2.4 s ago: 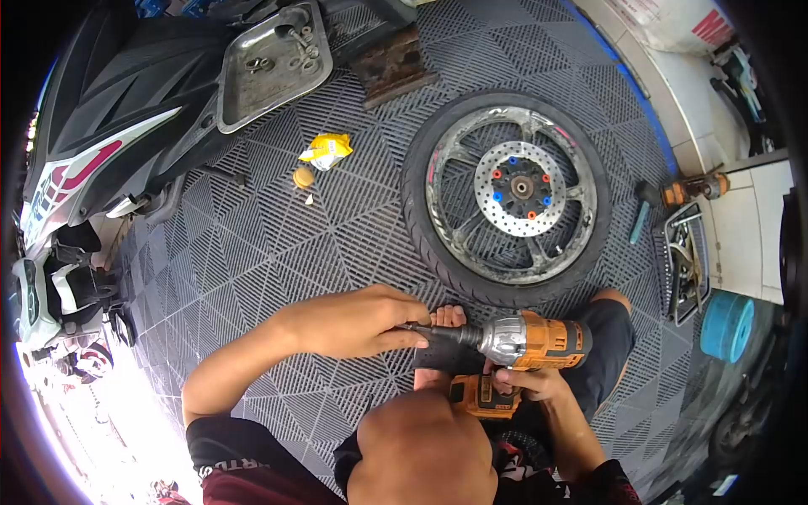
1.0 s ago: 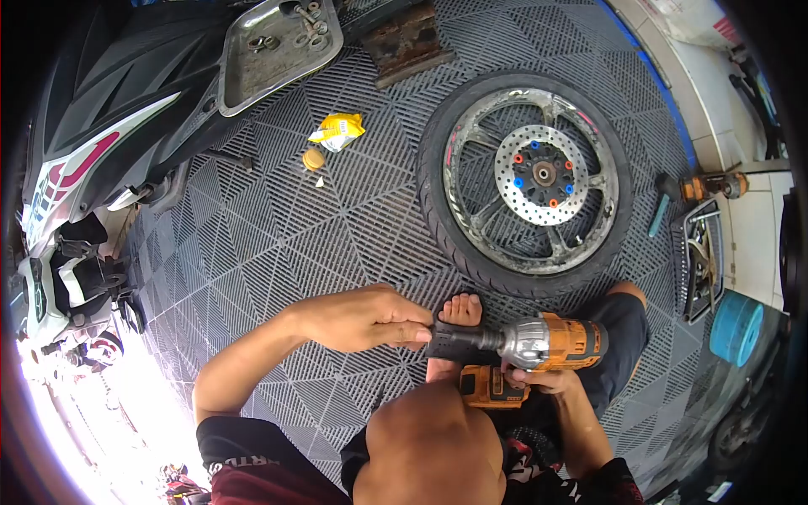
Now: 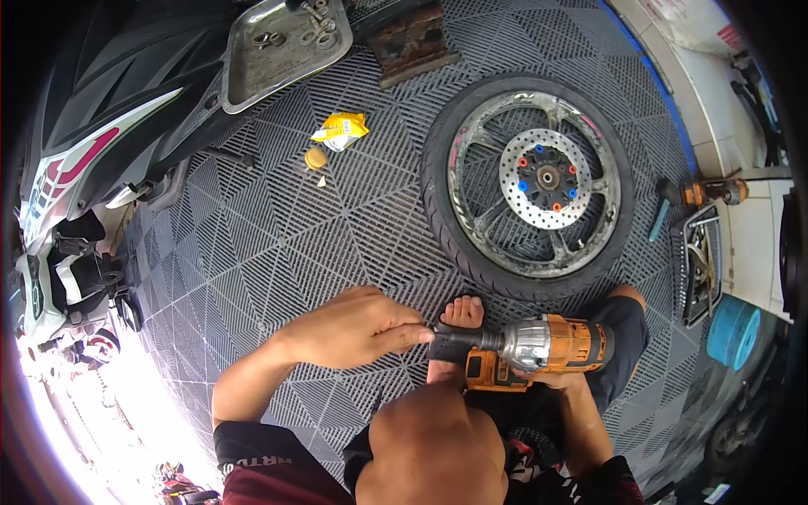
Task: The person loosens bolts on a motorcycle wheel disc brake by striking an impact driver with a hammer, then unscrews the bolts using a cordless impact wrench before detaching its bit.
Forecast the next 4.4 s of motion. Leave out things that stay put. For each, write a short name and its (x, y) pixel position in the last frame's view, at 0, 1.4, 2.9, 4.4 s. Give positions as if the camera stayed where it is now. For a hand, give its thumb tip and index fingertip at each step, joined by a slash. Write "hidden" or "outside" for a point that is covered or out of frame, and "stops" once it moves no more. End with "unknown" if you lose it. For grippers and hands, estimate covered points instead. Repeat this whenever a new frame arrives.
orange cordless impact wrench: (553, 346) (554, 326) (553, 320) (559, 347)
small brake disc bolt: (429, 333) (426, 303) (413, 270) (421, 285)
left hand: (427, 338)/(400, 345) (423, 297)/(382, 299) (414, 260)/(382, 292) (419, 283)/(421, 284)
right hand: (516, 374)/(512, 337) (508, 349)/(508, 327) (503, 356)/(510, 303) (566, 346)/(549, 315)

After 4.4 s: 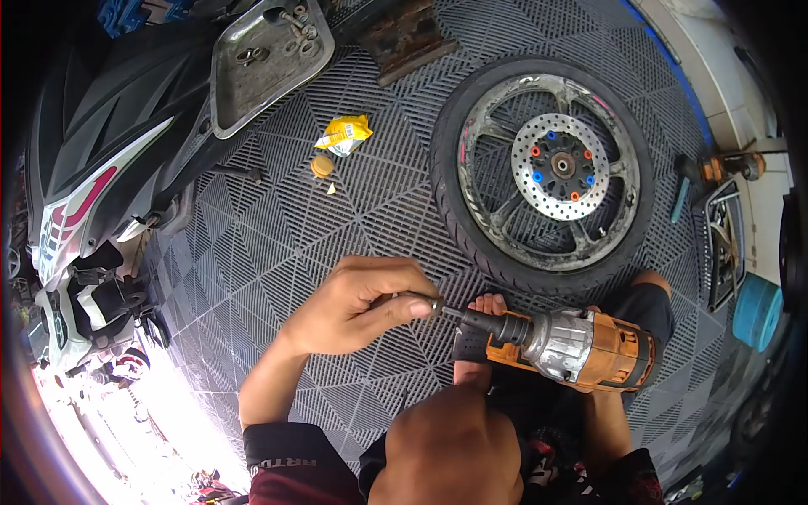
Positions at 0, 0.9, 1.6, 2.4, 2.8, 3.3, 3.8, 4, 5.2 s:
orange cordless impact wrench: (583, 350) (556, 378) (570, 342) (566, 347) (567, 343) (565, 341) (565, 339) (565, 330) (577, 316)
small brake disc bolt: (433, 306) (487, 338) (489, 343) (489, 353) (486, 356) (484, 355) hidden hidden (499, 329)
left hand: (430, 305)/(433, 303) (488, 335)/(482, 339) (490, 337)/(472, 348) (490, 346)/(477, 356) (484, 348)/(474, 359) (481, 351)/(469, 358) (491, 372)/(485, 366) (504, 372)/(498, 366) (495, 334)/(483, 328)
right hand: (590, 348)/(572, 316) (569, 362)/(547, 332) (513, 364)/(523, 353) (515, 370)/(529, 365) (514, 373)/(524, 366) (514, 371)/(525, 365) (516, 381)/(524, 373) (530, 387)/(546, 378) (534, 345)/(537, 345)

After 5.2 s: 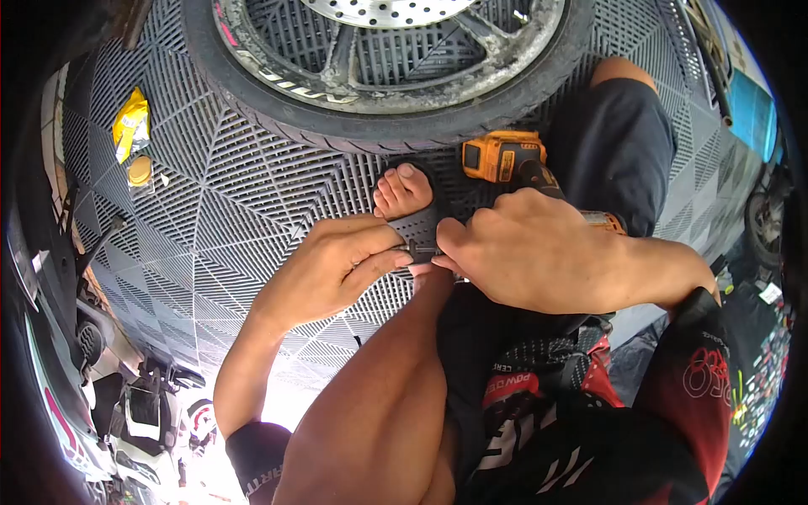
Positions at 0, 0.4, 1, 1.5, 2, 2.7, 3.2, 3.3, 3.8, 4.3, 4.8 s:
orange cordless impact wrench: (533, 177) (533, 172) (519, 168) (519, 282) (515, 270) (520, 268) (513, 259) (501, 246) (500, 249) (516, 267) (516, 258)
claw hammer with black handle: (717, 86) (717, 86) (717, 86) (717, 86) (707, 80) (749, 191) (623, 200) (621, 253) (622, 219) (670, 172) (685, 118)
small brake disc bolt: (407, 249) (414, 255) (406, 251) (526, 108) (507, 105) (543, 106) (508, 80) (503, 77) (510, 75) hidden hidden
left hand: (403, 263)/(382, 259) (412, 264)/(393, 260) (399, 262)/(383, 261) (505, 278)/(482, 158) (540, 221)/(547, 201) (526, 201)/(547, 201) (507, 188)/(531, 166) (486, 176)/(492, 152) (497, 199)/(507, 177) (519, 198)/(543, 210) (489, 175)/(520, 163)
right hand: (474, 259)/(480, 250) (489, 260)/(494, 254) (463, 274)/(477, 252) (549, 190)/(530, 194) unknown

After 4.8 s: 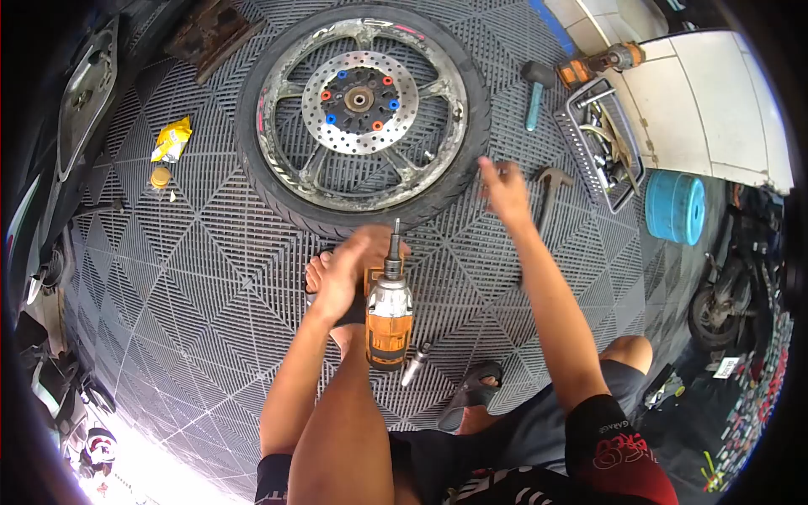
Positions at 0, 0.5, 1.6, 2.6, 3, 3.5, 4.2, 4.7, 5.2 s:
motorcycle wheel with brake disc: (361, 110) (355, 104) (348, 87) (284, 29) (357, 92) (342, 108) stops
silver manual impact driver: (415, 365) (415, 365) (415, 365) (415, 365) (415, 365) (450, 343) (607, 156) (605, 158) (601, 160)
left hand: (363, 233)/(393, 238) (404, 236)/(408, 157) (385, 224)/(407, 149) (281, 102)/(299, 17) (384, 212)/(423, 133) (367, 237)/(397, 174) (365, 243)/(366, 184) (361, 238)/(358, 192) (336, 211)/(337, 185)
right hand: (480, 164)/(497, 169) (520, 133)/(490, 147) (399, 122)/(402, 93) (458, 106)/(460, 98) (439, 344)/(440, 362) (454, 331)/(454, 338) (621, 164)/(605, 161) stops

